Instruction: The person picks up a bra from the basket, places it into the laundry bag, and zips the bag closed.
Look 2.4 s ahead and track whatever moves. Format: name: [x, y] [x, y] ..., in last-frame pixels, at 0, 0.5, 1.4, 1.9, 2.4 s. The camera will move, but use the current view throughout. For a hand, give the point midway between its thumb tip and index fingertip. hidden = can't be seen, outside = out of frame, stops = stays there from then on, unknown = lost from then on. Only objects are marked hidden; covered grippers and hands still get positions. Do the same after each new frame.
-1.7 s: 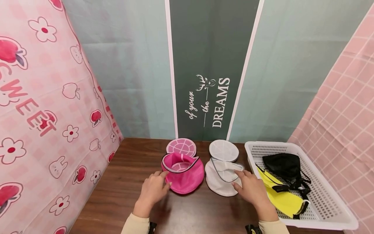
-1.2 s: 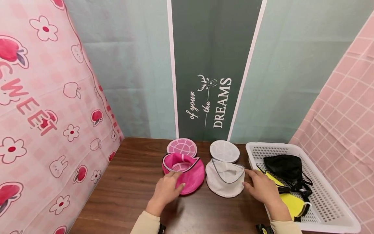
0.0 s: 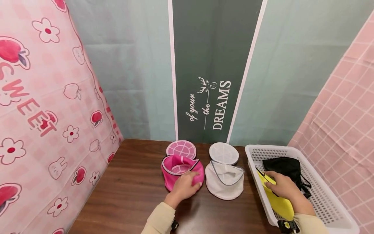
left hand: [204, 180] [209, 181] [214, 177] [216, 173] [215, 169]
right hand: [272, 180] [272, 180] [273, 181] [279, 190] [286, 188]

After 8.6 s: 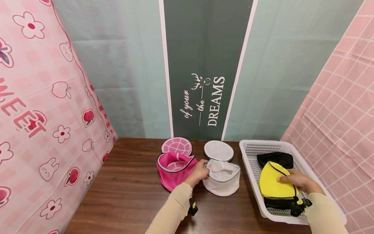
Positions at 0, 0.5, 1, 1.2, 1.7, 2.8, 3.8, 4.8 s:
yellow bra with black straps: [276, 185] [276, 174] [276, 167] [276, 164] [272, 161] [240, 154] [226, 156] [223, 168]
white mesh laundry bag: [221, 174] [221, 175] [222, 175] [221, 175] [221, 175] [220, 177] [220, 183] [220, 185]
right hand: [285, 180] [292, 174] [296, 169] [295, 164] [292, 153] [259, 147] [245, 152] [233, 160]

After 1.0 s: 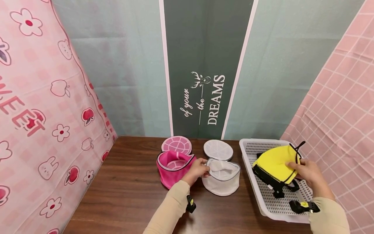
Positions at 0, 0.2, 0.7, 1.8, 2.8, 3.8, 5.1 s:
yellow bra with black straps: [276, 166] [276, 163] [272, 160] [240, 153] [226, 155] [223, 167] [223, 169]
white mesh laundry bag: [221, 174] [221, 174] [221, 174] [220, 176] [220, 182] [220, 184] [216, 184]
right hand: [296, 168] [295, 164] [293, 153] [259, 146] [245, 151] [233, 159] [233, 163]

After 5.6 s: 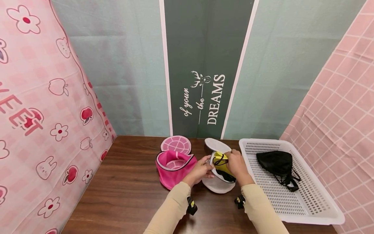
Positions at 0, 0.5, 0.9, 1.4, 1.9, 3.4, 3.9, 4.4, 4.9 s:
right hand: [232, 160] [226, 165] [233, 162] [235, 162] [231, 166] [223, 171] [221, 175] stops

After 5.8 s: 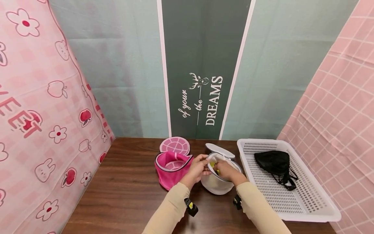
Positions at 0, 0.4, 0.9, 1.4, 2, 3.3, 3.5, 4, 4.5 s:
yellow bra with black straps: [214, 167] [211, 172] [212, 172] [216, 174] stops
left hand: [214, 160] [208, 162] [205, 163] [204, 163] [204, 164] stops
right hand: [220, 176] [218, 177] [217, 176] [222, 169] [228, 161] [233, 160] [231, 154] [233, 150] [233, 150]

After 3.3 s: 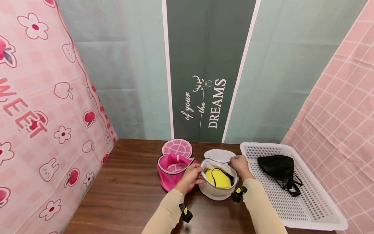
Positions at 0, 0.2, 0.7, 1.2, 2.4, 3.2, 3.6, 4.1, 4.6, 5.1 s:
right hand: [236, 163] [234, 158] [235, 153] [236, 154] [244, 155] [245, 159] [242, 161] [242, 164] stops

